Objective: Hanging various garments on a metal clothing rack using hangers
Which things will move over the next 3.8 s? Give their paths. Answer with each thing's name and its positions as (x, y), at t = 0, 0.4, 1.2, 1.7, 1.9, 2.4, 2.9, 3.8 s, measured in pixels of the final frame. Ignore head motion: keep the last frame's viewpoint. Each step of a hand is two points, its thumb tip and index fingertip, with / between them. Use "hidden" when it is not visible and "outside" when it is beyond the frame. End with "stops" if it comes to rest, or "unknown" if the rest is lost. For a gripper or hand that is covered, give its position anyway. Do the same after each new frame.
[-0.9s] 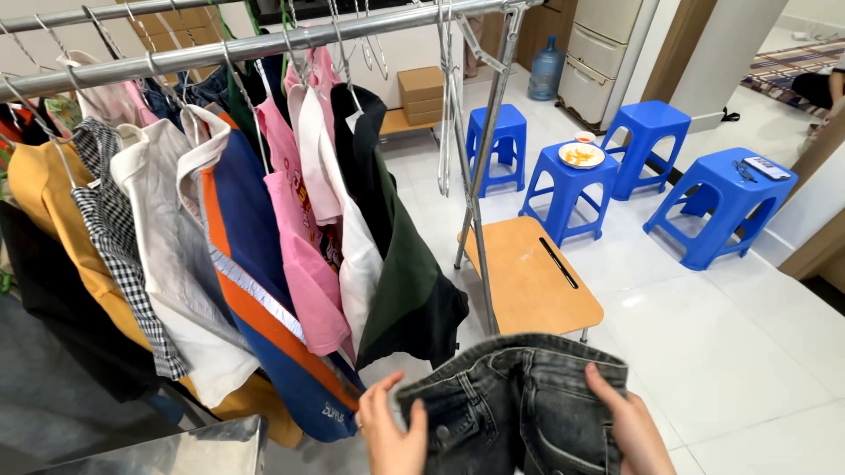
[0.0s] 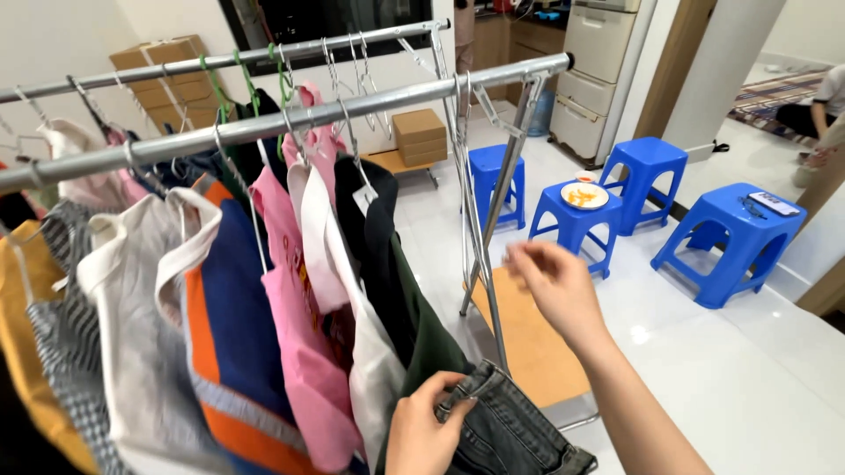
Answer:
dark grey denim shorts: (508, 429) (474, 353) (488, 430) outside outside outside outside outside
white wire hanger: (471, 191) (486, 179) (576, 321) (650, 439) (678, 438) (611, 443) (523, 421) (591, 460)
left hand: (472, 399)/(469, 386) (467, 354)/(463, 340) (469, 365)/(465, 358) (501, 414)/(493, 435) (489, 423)/(512, 461) (395, 469)/(428, 472) outside outside
right hand: (512, 253)/(506, 262) (492, 218)/(484, 208) unknown

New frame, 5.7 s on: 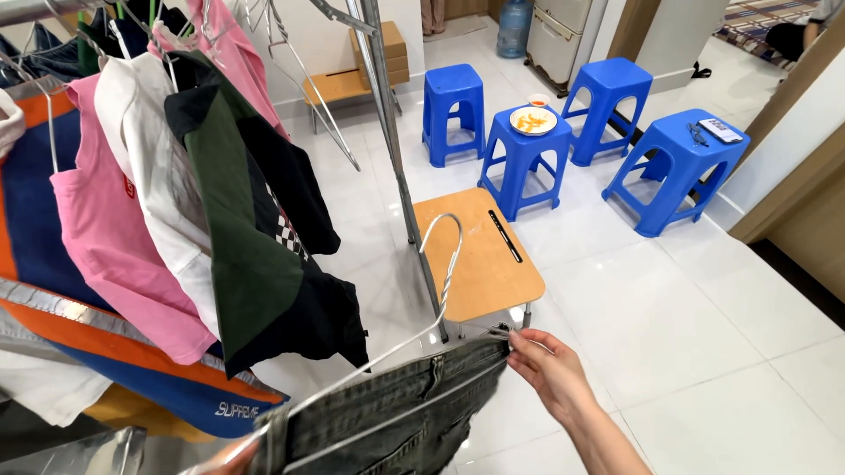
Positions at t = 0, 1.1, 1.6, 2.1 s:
dark grey denim shorts: (389, 422) (454, 341) (325, 225) (280, 166)
white wire hanger: (409, 369) (479, 291) (343, 190) (276, 104)
left hand: (259, 442)/(267, 424) (355, 242)/(372, 257) (330, 193)/(328, 186) (289, 148)/(306, 131)
right hand: (509, 342)/(522, 335) (536, 304)/(532, 319) (343, 251)/(339, 219) (274, 136)/(272, 111)

